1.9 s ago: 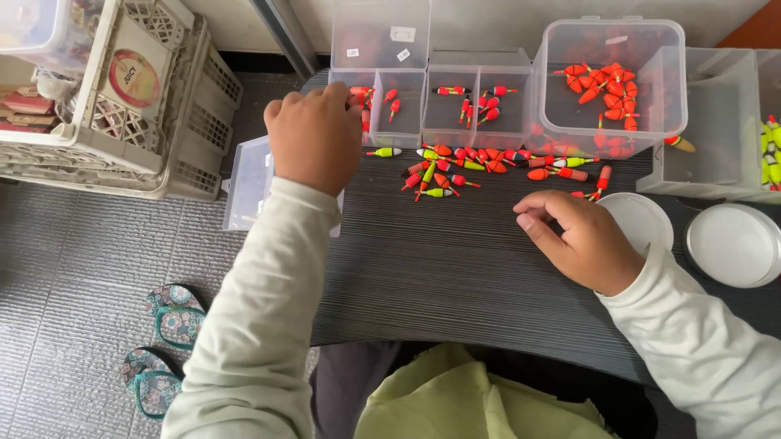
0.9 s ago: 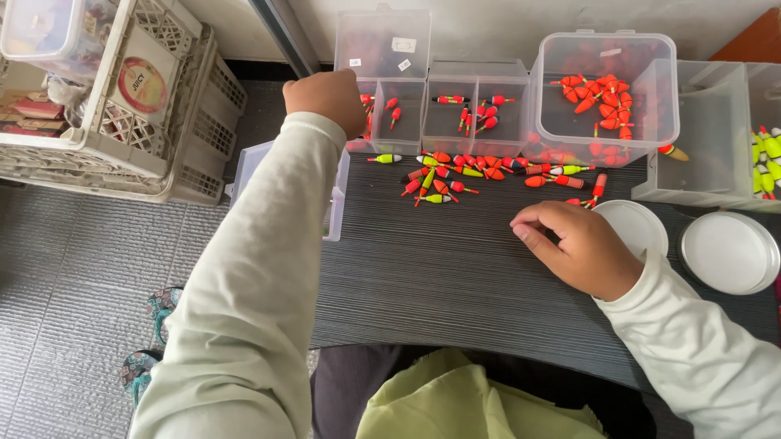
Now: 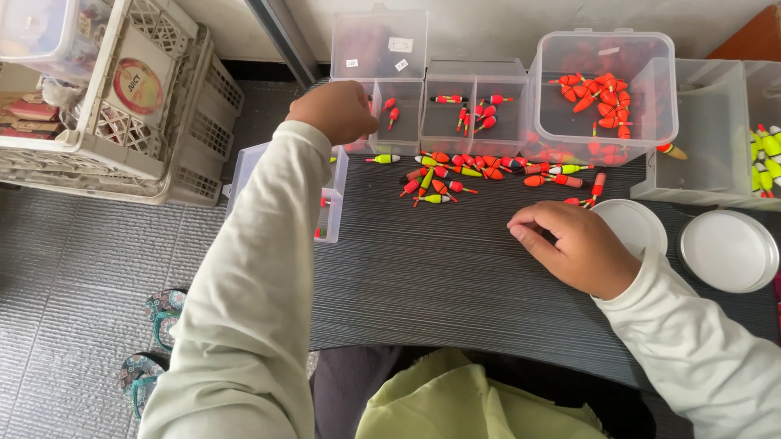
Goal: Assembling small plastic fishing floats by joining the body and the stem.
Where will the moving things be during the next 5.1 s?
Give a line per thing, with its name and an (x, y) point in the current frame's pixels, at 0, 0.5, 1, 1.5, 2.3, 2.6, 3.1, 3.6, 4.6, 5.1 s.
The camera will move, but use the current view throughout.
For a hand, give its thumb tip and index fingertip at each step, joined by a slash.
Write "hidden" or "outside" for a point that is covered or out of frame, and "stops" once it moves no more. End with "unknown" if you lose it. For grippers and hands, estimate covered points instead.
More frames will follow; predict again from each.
red float with green end: (411, 187) (411, 187) (456, 207) (503, 228) (503, 232) (502, 234) (500, 233) (498, 234) (498, 234) (331, 205)
left hand: (359, 126)/(361, 122) (333, 124)/(348, 122) (397, 212)/(392, 192) (492, 234)/(492, 231) (482, 230)/(485, 230) (482, 234)/(486, 232) (484, 231)/(484, 231) (484, 232)/(483, 233) (482, 230)/(483, 233) (316, 216)/(317, 223)
right hand: (517, 231)/(513, 230) (517, 231)/(513, 229) (514, 232)/(508, 226) (510, 233)/(504, 213) (498, 238)/(502, 220) (499, 234)/(507, 224) (495, 238)/(503, 223) (495, 237)/(507, 224) (496, 239)/(506, 225) (530, 208)/(531, 176)

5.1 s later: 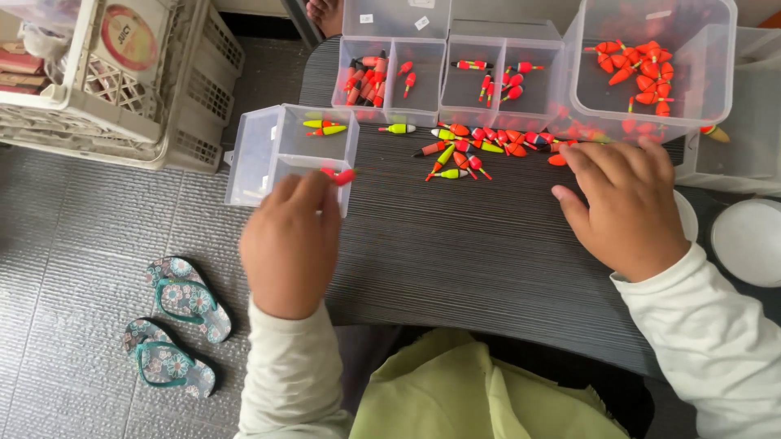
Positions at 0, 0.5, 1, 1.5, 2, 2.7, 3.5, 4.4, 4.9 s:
red float with green end: (344, 177) (311, 192) stops
orange oval float: (556, 160) (555, 176) (524, 203) (524, 209) (524, 210) (519, 210) (521, 210) (520, 207) (710, 128)
left hand: (331, 189)/(332, 197) (447, 228)/(445, 212) (522, 206)/(526, 199) (522, 210)/(519, 210) (524, 207)/(522, 208) (526, 216)/(522, 206) (526, 219)/(523, 202) (525, 215)/(525, 201) (515, 214)/(518, 201)
right hand: (559, 189)/(564, 154) (556, 190)/(555, 176) (546, 205)/(536, 204) (539, 210)/(537, 205) (537, 213)/(533, 208) (537, 215)/(533, 211) (541, 215)/(536, 210) (540, 212)/(534, 206) (747, 153)/(737, 145)

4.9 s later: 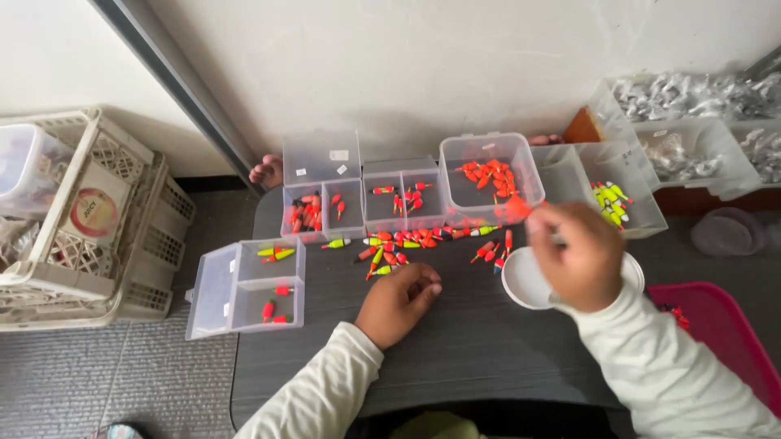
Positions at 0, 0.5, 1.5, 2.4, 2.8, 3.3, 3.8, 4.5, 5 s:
left hand: (434, 288)/(435, 277) (394, 258)/(395, 254) (421, 272)/(421, 264) (429, 274)/(425, 268) (431, 278)/(425, 276) (427, 276)/(424, 273) (427, 269)/(426, 264) stops
right hand: (538, 218)/(534, 214) (462, 262)/(456, 241) (433, 277)/(433, 274) (438, 268)/(439, 280) (436, 267)/(439, 282) (436, 271)/(435, 282) (441, 262)/(439, 276) stops

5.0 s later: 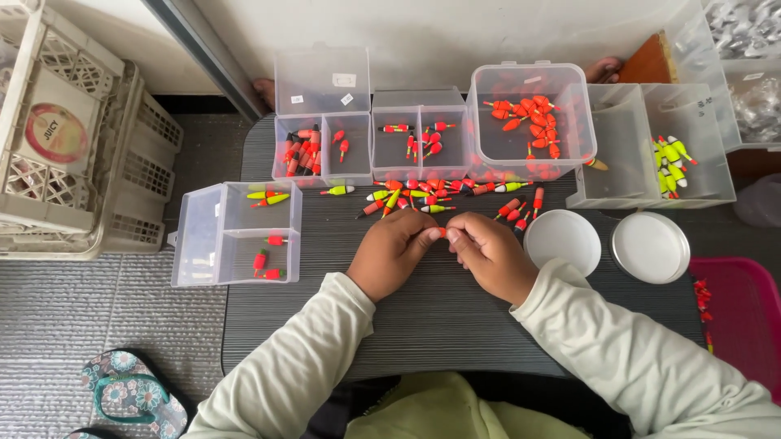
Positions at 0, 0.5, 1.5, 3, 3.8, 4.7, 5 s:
orange oval float: (442, 232) (437, 233) (776, 176) (414, 245) stops
left hand: (438, 229)/(439, 227) (439, 236)/(439, 227) (438, 243)/(438, 217) (421, 216)/(422, 219) (425, 218)/(425, 214) (348, 228)/(333, 192) (354, 229)/(349, 200)
right hand: (455, 231)/(445, 238) (454, 232)/(445, 237) (721, 198)/(700, 185) (437, 218)/(440, 225) (445, 208)/(443, 229) (452, 205)/(442, 207) (448, 206)/(439, 207)

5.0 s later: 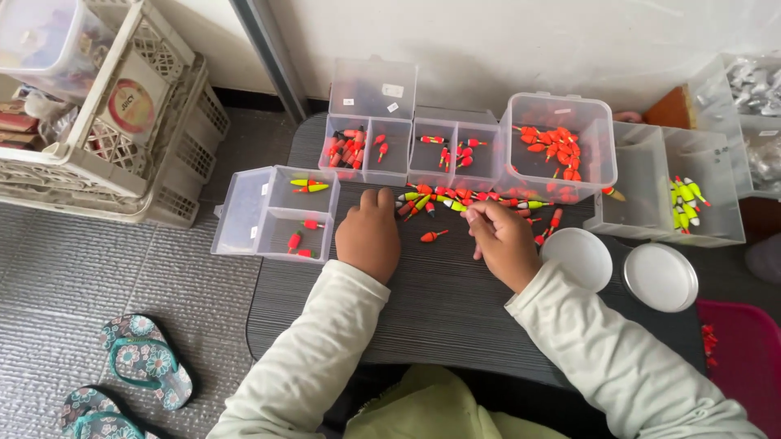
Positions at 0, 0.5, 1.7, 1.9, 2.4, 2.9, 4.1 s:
yellow and white float: (454, 205) (450, 218) stops
left hand: (383, 227)/(382, 201) (436, 219)/(432, 213) (443, 223)/(441, 216) (443, 223)/(440, 213) (444, 223)/(440, 216) (451, 224)/(447, 215) (407, 226)/(398, 217)
right hand: (474, 216)/(465, 216) (466, 221)/(459, 219) (465, 221)/(457, 225) (466, 221)/(458, 224) (464, 222)/(457, 222) (463, 222)/(456, 221) (459, 229)/(458, 227)

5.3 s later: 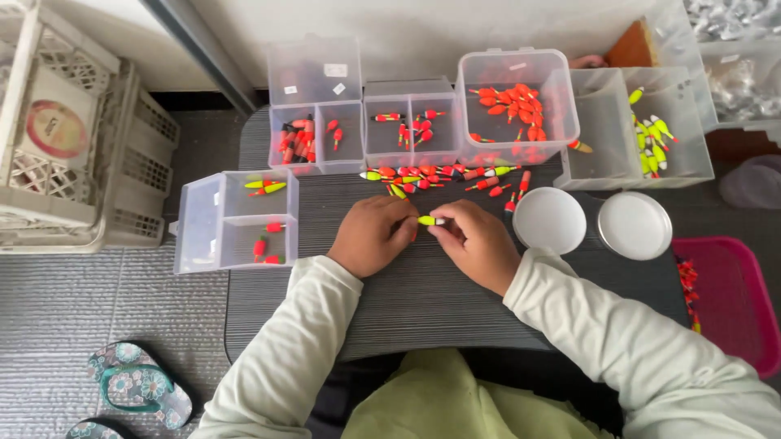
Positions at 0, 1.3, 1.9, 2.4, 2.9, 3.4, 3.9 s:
right hand: (433, 230)/(431, 215) (436, 222)/(441, 215) (437, 223)/(441, 222) (440, 216)/(446, 225) (435, 220)/(440, 211) (439, 218)/(441, 214) (438, 217)/(443, 219)

